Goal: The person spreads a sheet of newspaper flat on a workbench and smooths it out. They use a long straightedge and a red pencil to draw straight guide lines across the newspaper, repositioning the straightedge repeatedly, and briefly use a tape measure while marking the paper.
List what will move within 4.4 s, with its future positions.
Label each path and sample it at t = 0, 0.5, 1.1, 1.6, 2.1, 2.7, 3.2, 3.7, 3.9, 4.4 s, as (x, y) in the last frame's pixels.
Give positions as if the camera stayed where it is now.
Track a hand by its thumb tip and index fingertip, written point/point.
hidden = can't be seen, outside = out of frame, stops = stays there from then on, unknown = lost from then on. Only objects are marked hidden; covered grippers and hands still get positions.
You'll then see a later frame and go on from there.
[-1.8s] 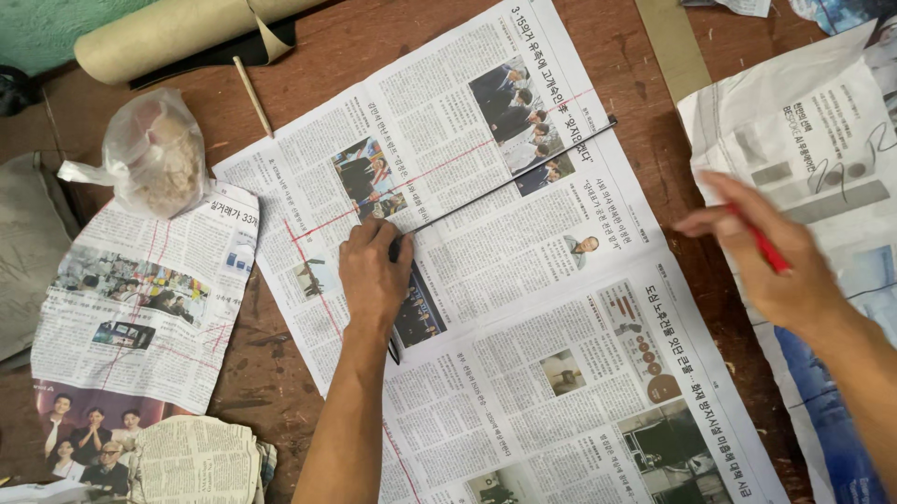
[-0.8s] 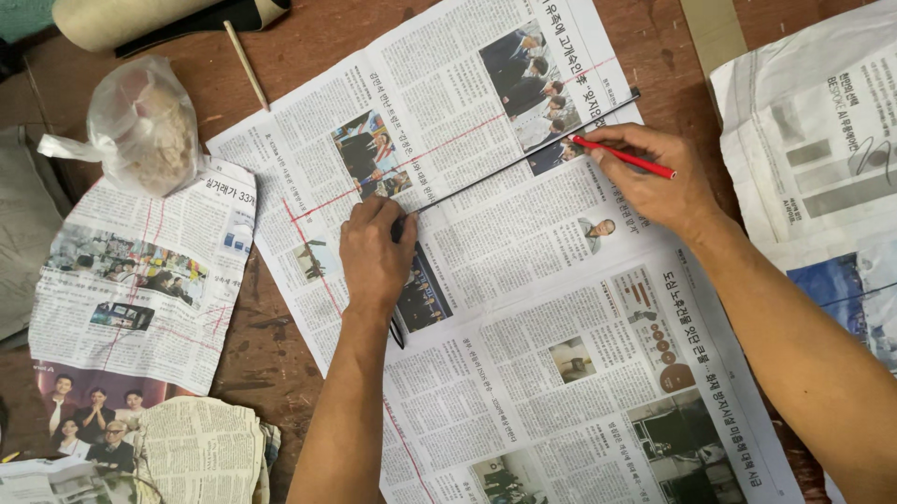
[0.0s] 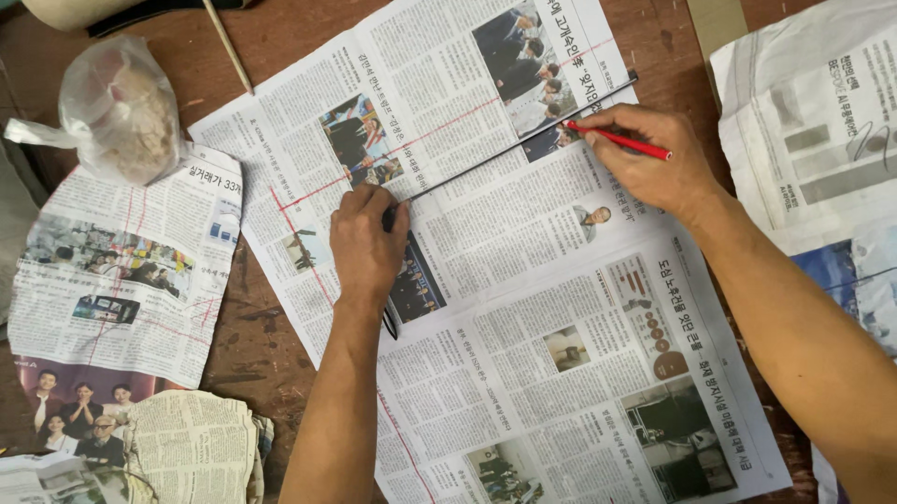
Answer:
black tape measure: (388, 218) (324, 232) (324, 237) (329, 234) (334, 232) (335, 231) (337, 230) (342, 227) stops
red pencil: (618, 140) (666, 159) (596, 95) (598, 96) (520, 184) (519, 181) (501, 195) (410, 252) stops
left hand: (404, 206)/(393, 207) (354, 224)/(346, 224) (346, 230)/(332, 233) (349, 228)/(335, 228) (350, 226)/(337, 222) (352, 226)/(339, 218) (353, 225)/(339, 222) (356, 224)/(342, 222) stops
right hand: (592, 143)/(583, 128) (626, 149)/(614, 125) (560, 117)/(548, 98) (557, 113)/(548, 88) (498, 192)/(489, 176) (497, 190)/(489, 176) (480, 207)/(469, 196) (395, 263)/(379, 243) (397, 263)/(380, 242) (399, 259)/(387, 236)

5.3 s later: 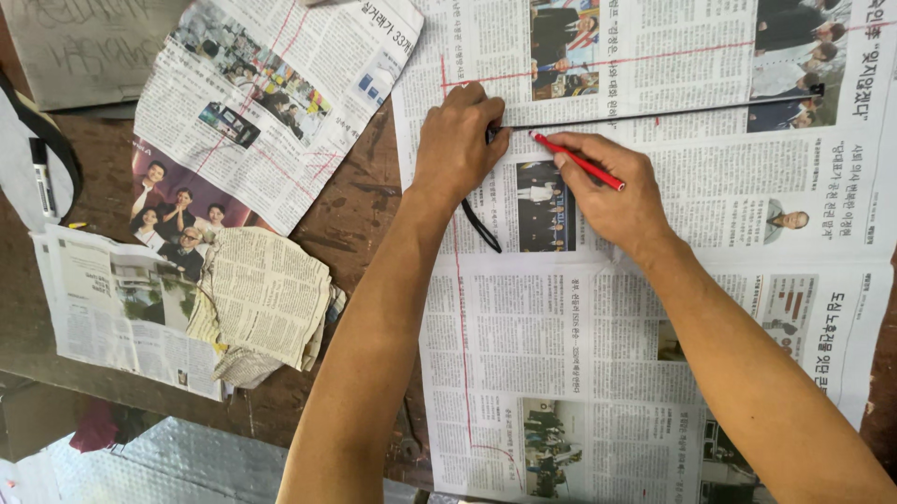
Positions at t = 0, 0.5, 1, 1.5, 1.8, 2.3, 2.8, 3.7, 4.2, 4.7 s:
black tape measure: (492, 133) (490, 133) (489, 131) (535, 439) (508, 500) outside (523, 500) outside outside outside
red pencil: (577, 161) (582, 160) (583, 191) (780, 490) (773, 461) (792, 435) outside (802, 462) outside outside
left hand: (505, 132)/(495, 125) (506, 133)/(495, 125) (505, 130)/(494, 123) (557, 408)/(546, 414) (528, 459)/(519, 462) (540, 464)/(529, 468) (528, 449)/(518, 451) (548, 480)/(552, 485) (630, 495)/(627, 495) outside
right hand: (558, 162)/(554, 139) (559, 159)/(554, 140) (569, 196)/(560, 175) (735, 470)/(729, 443) (725, 463)/(730, 432) (738, 435)/(755, 402) outside (756, 464)/(760, 438) outside/(803, 471) outside

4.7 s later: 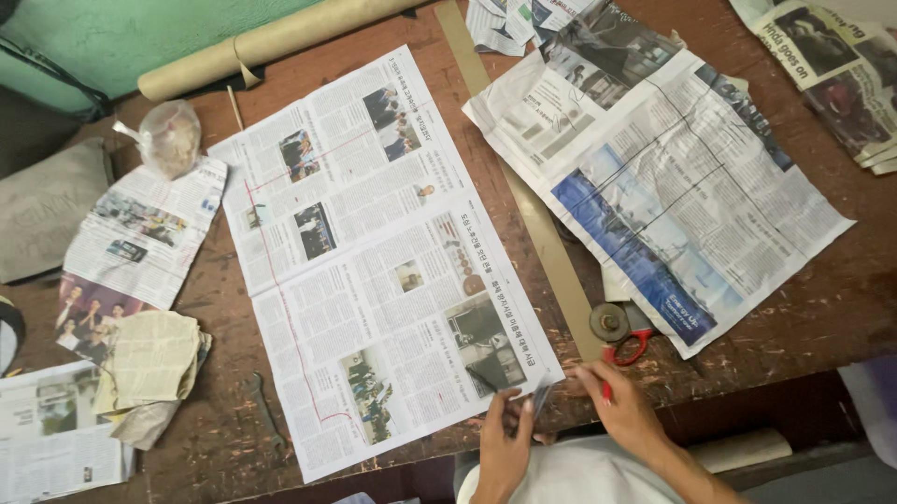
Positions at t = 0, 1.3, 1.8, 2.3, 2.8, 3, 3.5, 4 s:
black tape measure: (513, 417) (533, 220) stops
red pencil: (607, 385) (564, 420) (533, 420) (540, 419) stops
long tan straightedge: (524, 199) (433, 250) (424, 239) (436, 244) (445, 258) (441, 250) (442, 247) (445, 260)
left hand: (526, 408)/(521, 401) (389, 364)/(374, 338) (436, 259)/(411, 205) (444, 275)/(423, 206) (444, 261)/(423, 199) (446, 260)/(424, 192) (449, 262)/(428, 190) (448, 275)/(424, 194)
right hand: (583, 375)/(580, 370) (521, 463)/(542, 419) (492, 431)/(515, 403) (496, 431)/(519, 403) stops

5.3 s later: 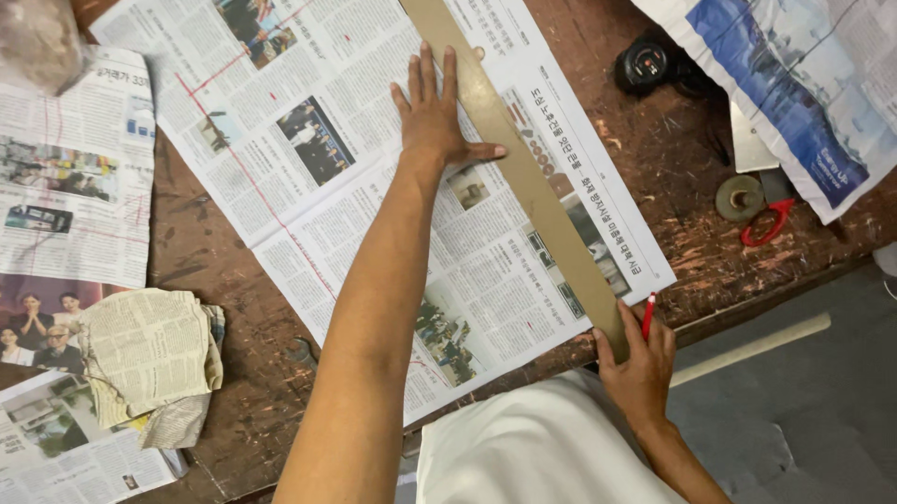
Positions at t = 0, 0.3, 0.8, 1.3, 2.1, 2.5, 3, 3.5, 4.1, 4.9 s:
red pencil: (648, 318) (648, 321) (645, 320) (648, 316) (651, 320) (650, 318) (649, 318) (649, 318) (651, 319) (688, 277)
long tan straightedge: (500, 134) (503, 143) (494, 127) (492, 127) (504, 146) (498, 130) (496, 129) (503, 139) (502, 144) (491, 118)
right hand: (597, 335)/(621, 301) (596, 337)/(621, 302) (596, 336)/(619, 303) (597, 334)/(619, 302) (597, 338)/(619, 306) (598, 336)/(620, 303) (597, 337)/(619, 304) (598, 336)/(619, 304) (597, 338)/(619, 307) (651, 301)/(645, 258)

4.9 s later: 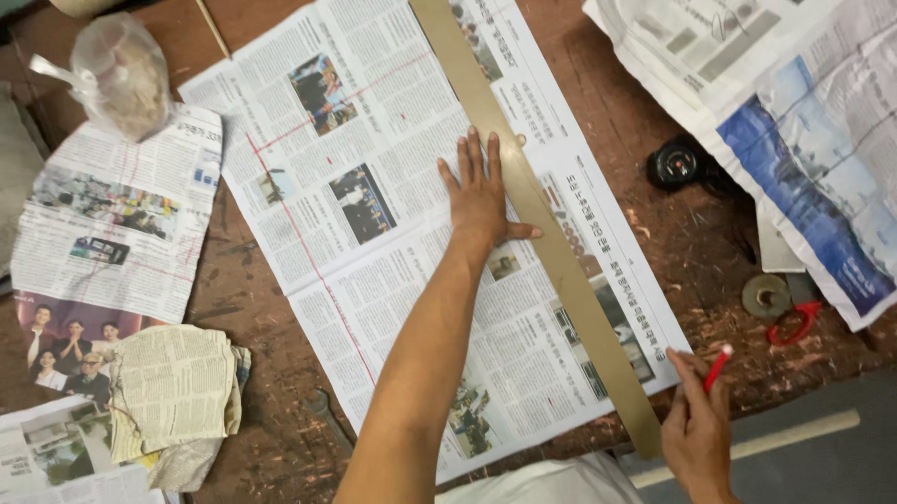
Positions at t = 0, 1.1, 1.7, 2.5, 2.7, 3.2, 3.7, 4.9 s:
red pencil: (715, 371) (571, 183) (502, 52) (679, 415) (615, 437) (528, 481) (497, 461) (496, 462)
long tan straightedge: (527, 196) (530, 191) (525, 180) (522, 222) (470, 248) (396, 291) (379, 270) (383, 267)
left hand: (538, 244)/(487, 138) (545, 250)/(499, 142) (544, 246)/(502, 141) (529, 265)/(477, 161) (486, 301)/(436, 196) (414, 325)/(366, 221) (399, 306)/(350, 202) (401, 302)/(351, 202)
right hand: (677, 391)/(672, 347) (576, 191)/(566, 171) (514, 63)/(498, 49) (676, 463)/(677, 429) (597, 483)/(610, 446) outside/(517, 476) (473, 486)/(489, 454) (474, 482)/(489, 453)

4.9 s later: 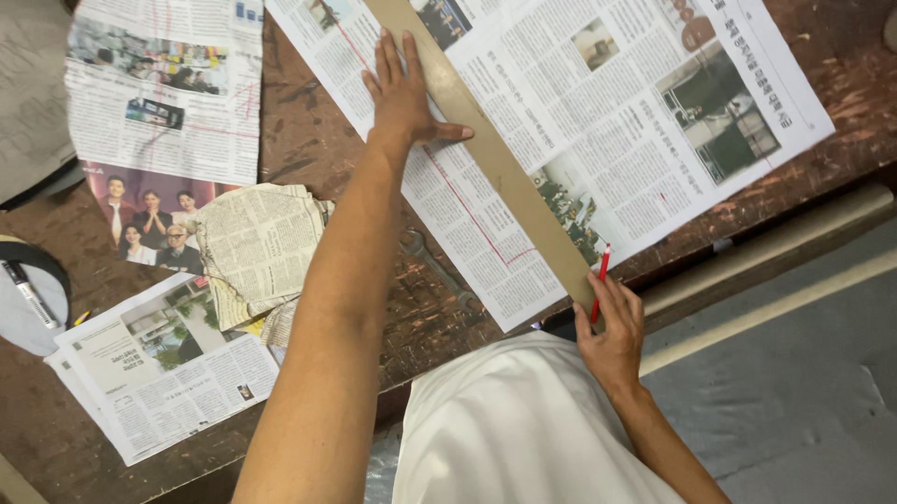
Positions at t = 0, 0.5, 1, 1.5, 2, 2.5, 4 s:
red pencil: (600, 283) (598, 285) (596, 284) (596, 283) (597, 284) (603, 280) (563, 168)
long tan straightedge: (451, 95) (455, 97) (450, 91) (451, 95) (456, 99) (454, 102) (475, 112)
left hand: (470, 143)/(401, 31) (470, 145)/(403, 32) (471, 143)/(403, 31) (473, 142)/(405, 32) (471, 144)/(401, 35) (471, 146)/(401, 38) (489, 158)/(423, 49)
right hand: (577, 309)/(592, 274) (578, 309)/(589, 279) (578, 308)/(587, 279) (578, 309)/(587, 280) (578, 309)/(588, 282) (590, 310)/(594, 282) (591, 188)/(563, 167)

